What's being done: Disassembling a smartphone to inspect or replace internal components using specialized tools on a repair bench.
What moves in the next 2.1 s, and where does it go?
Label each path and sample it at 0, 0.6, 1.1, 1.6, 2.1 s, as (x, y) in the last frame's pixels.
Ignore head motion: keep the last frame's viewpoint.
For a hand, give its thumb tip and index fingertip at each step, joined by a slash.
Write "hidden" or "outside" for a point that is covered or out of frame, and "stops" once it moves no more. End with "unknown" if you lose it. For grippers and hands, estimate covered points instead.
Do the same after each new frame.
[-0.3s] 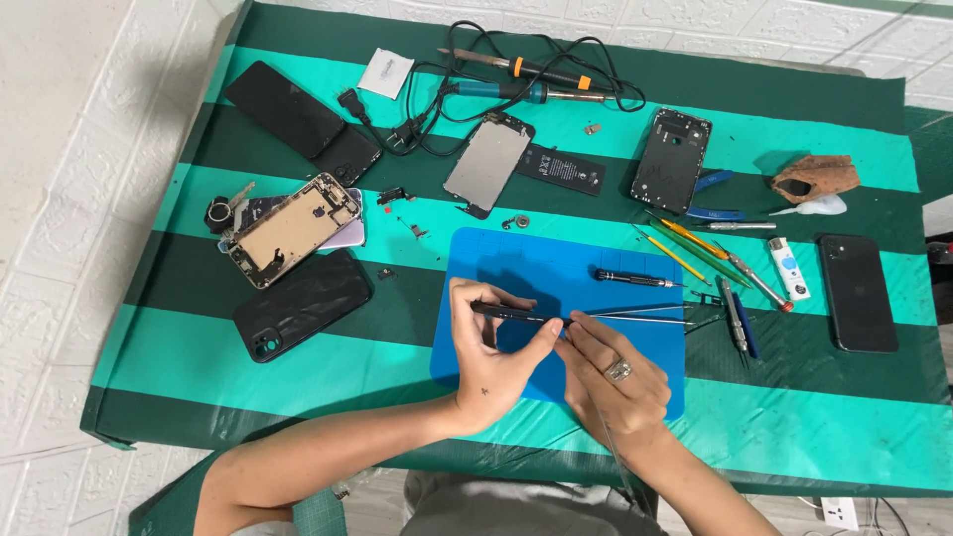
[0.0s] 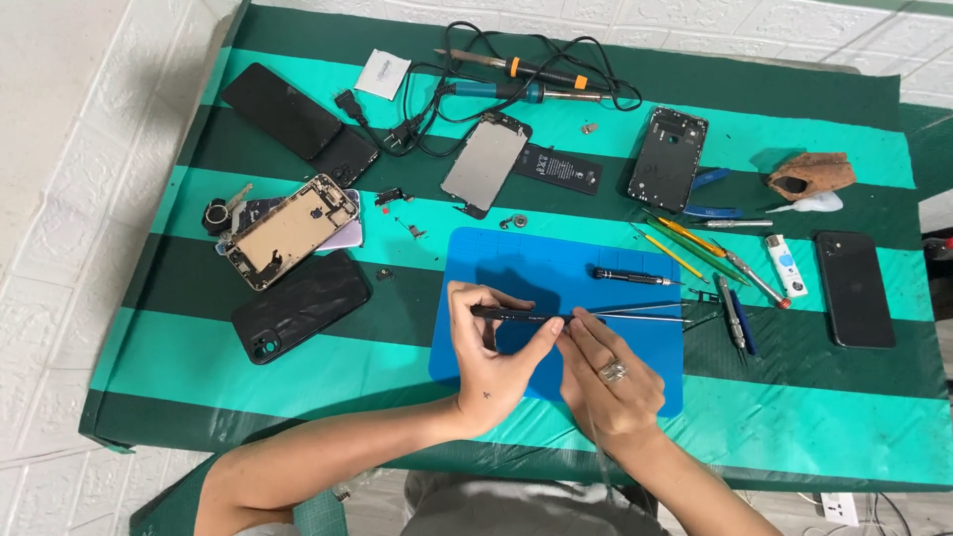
thin metal pry tool: (593, 420) (607, 388) (623, 394) (629, 385) (638, 362)
left hand: (555, 321)/(504, 309) (550, 304)/(490, 300) stops
right hand: (555, 336)/(555, 335) (567, 321)/(568, 332) (564, 331)/(566, 349) (561, 330)/(564, 361) (559, 332)/(565, 352)

